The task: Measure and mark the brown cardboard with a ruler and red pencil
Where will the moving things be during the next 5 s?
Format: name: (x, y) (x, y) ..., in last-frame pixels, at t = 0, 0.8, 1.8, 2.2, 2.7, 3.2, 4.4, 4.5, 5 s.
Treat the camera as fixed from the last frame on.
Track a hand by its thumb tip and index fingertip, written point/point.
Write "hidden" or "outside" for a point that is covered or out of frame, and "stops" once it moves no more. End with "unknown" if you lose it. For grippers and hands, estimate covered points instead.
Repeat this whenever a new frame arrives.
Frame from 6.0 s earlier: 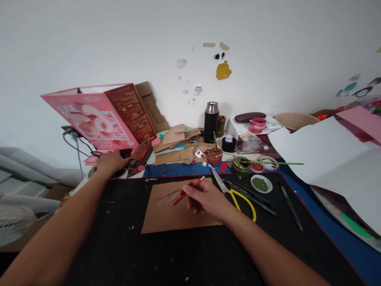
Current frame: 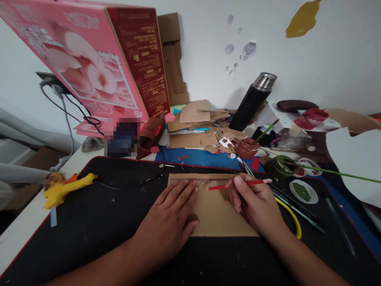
left hand: (196, 217)/(200, 191) (196, 217)/(194, 187) stops
right hand: (233, 175)/(226, 189) (231, 174)/(229, 195) (230, 174)/(234, 202) stops

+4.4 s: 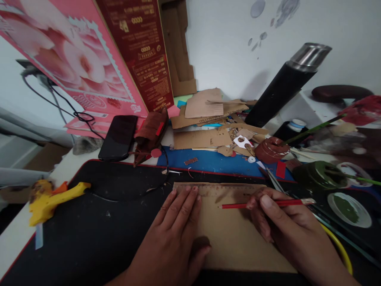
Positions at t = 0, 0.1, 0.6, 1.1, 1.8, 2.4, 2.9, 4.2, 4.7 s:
red pencil: (266, 204) (266, 204) (266, 203) (265, 203) (260, 189) (235, 167) (233, 168) (235, 172) (243, 169)
right hand: (256, 193)/(262, 234) (256, 193)/(260, 232) (255, 193)/(261, 231) (255, 192)/(261, 230) (257, 173)/(246, 190) (233, 151)/(225, 168) (232, 152)/(224, 170) (231, 158)/(223, 174) (243, 153)/(231, 170)

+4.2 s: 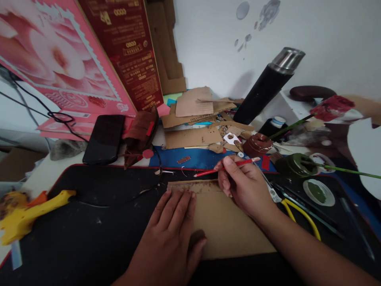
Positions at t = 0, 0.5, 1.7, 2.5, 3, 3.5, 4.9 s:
right hand: (223, 155)/(216, 170) (233, 150)/(223, 166) (221, 157)/(217, 178) (218, 160)/(212, 179) (217, 160)/(211, 179) (214, 160)/(210, 178) (212, 161)/(209, 178)

